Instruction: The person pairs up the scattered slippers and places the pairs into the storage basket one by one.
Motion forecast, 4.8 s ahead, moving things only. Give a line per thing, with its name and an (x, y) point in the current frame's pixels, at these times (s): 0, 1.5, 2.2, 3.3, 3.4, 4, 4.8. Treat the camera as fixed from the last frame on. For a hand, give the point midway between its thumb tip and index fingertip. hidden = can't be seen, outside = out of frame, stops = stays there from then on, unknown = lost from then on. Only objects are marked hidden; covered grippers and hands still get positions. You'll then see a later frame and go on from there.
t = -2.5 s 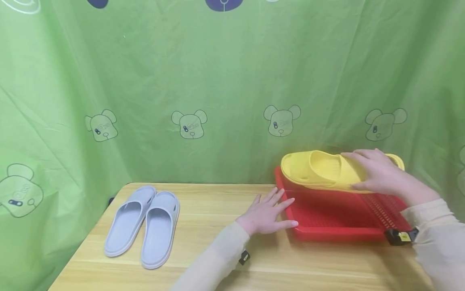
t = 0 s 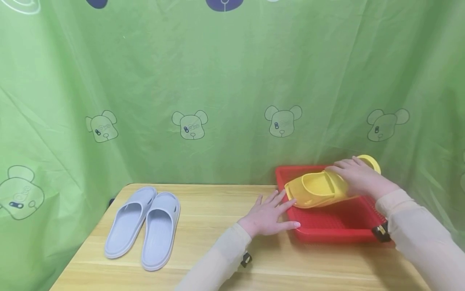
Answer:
right hand: (344, 182) (343, 181) (348, 181) (342, 179) (340, 177) (337, 173) (338, 177)

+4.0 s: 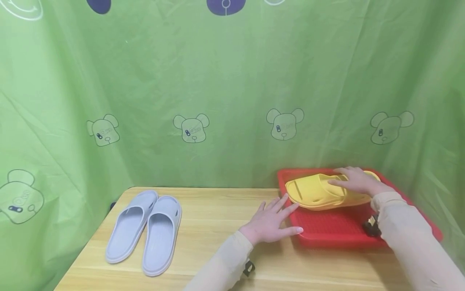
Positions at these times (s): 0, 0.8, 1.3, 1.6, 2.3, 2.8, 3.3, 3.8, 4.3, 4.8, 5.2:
right hand: (341, 176) (341, 180) (335, 181) (335, 181) (340, 178) (341, 177) (340, 176) (343, 177) (345, 179) (343, 183) (335, 186)

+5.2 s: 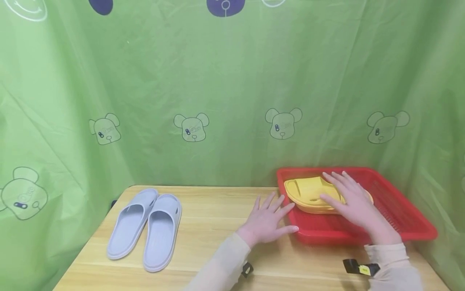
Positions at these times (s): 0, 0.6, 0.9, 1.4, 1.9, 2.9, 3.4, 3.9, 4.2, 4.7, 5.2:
left hand: (307, 212) (291, 219) (282, 219) (264, 207) (242, 196) (204, 186) (187, 184) (168, 187) (160, 189) (150, 190) (145, 191)
right hand: (332, 184) (316, 192) (310, 196) (300, 200) (285, 207) (266, 222) (261, 227) (258, 231) (254, 235) (243, 237) unknown

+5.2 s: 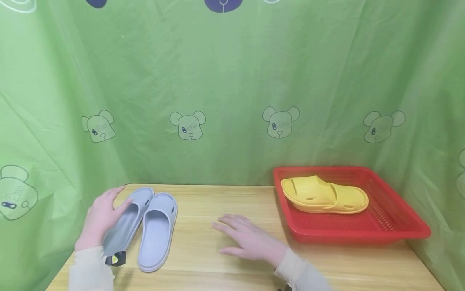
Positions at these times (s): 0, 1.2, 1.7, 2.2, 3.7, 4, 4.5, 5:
lavender slipper: (127, 222) (127, 222) (127, 222) (127, 222) (129, 225) (130, 228) (130, 232) (128, 233)
left hand: (141, 191) (143, 192) (149, 195) (153, 195) (157, 197) (156, 199) (157, 202) (157, 206)

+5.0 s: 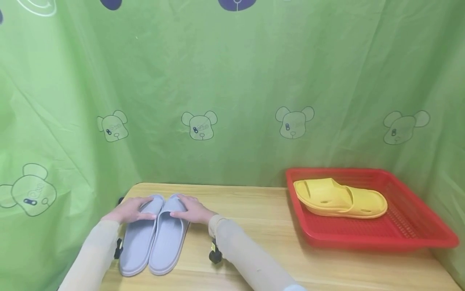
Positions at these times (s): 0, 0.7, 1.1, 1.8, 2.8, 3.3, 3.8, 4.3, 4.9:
lavender slipper: (141, 233) (139, 228) (138, 225) (138, 222) (138, 214) (141, 209) (143, 206) stops
lavender slipper: (169, 233) (171, 232) (172, 230) (174, 227) (181, 217) (186, 211) (191, 206) (198, 201) (202, 201)
left hand: (168, 205) (162, 201) (160, 199) (158, 196) (149, 191) stops
right hand: (185, 202) (187, 202) (190, 201) (192, 197) (201, 192) (208, 188) (216, 186) (225, 183) (230, 185)

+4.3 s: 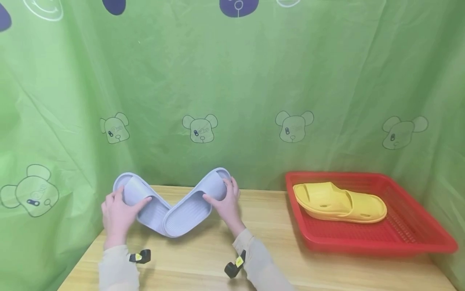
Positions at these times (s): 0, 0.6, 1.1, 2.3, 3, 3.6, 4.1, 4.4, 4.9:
lavender slipper: (145, 205) (147, 206) (155, 204) (172, 202) (173, 203) (170, 203) (164, 201) (162, 202) (160, 201)
lavender slipper: (198, 203) (202, 203) (208, 200) (217, 193) (212, 194) (207, 194) (202, 192) (199, 192) (198, 193)
left hand: (149, 190) (151, 191) (157, 191) (169, 193) (172, 194) (170, 195) (165, 195) (162, 194) (160, 194)
right hand: (225, 186) (230, 187) (234, 187) (242, 186) (235, 188) (231, 188) (237, 182) (230, 185) (229, 188)

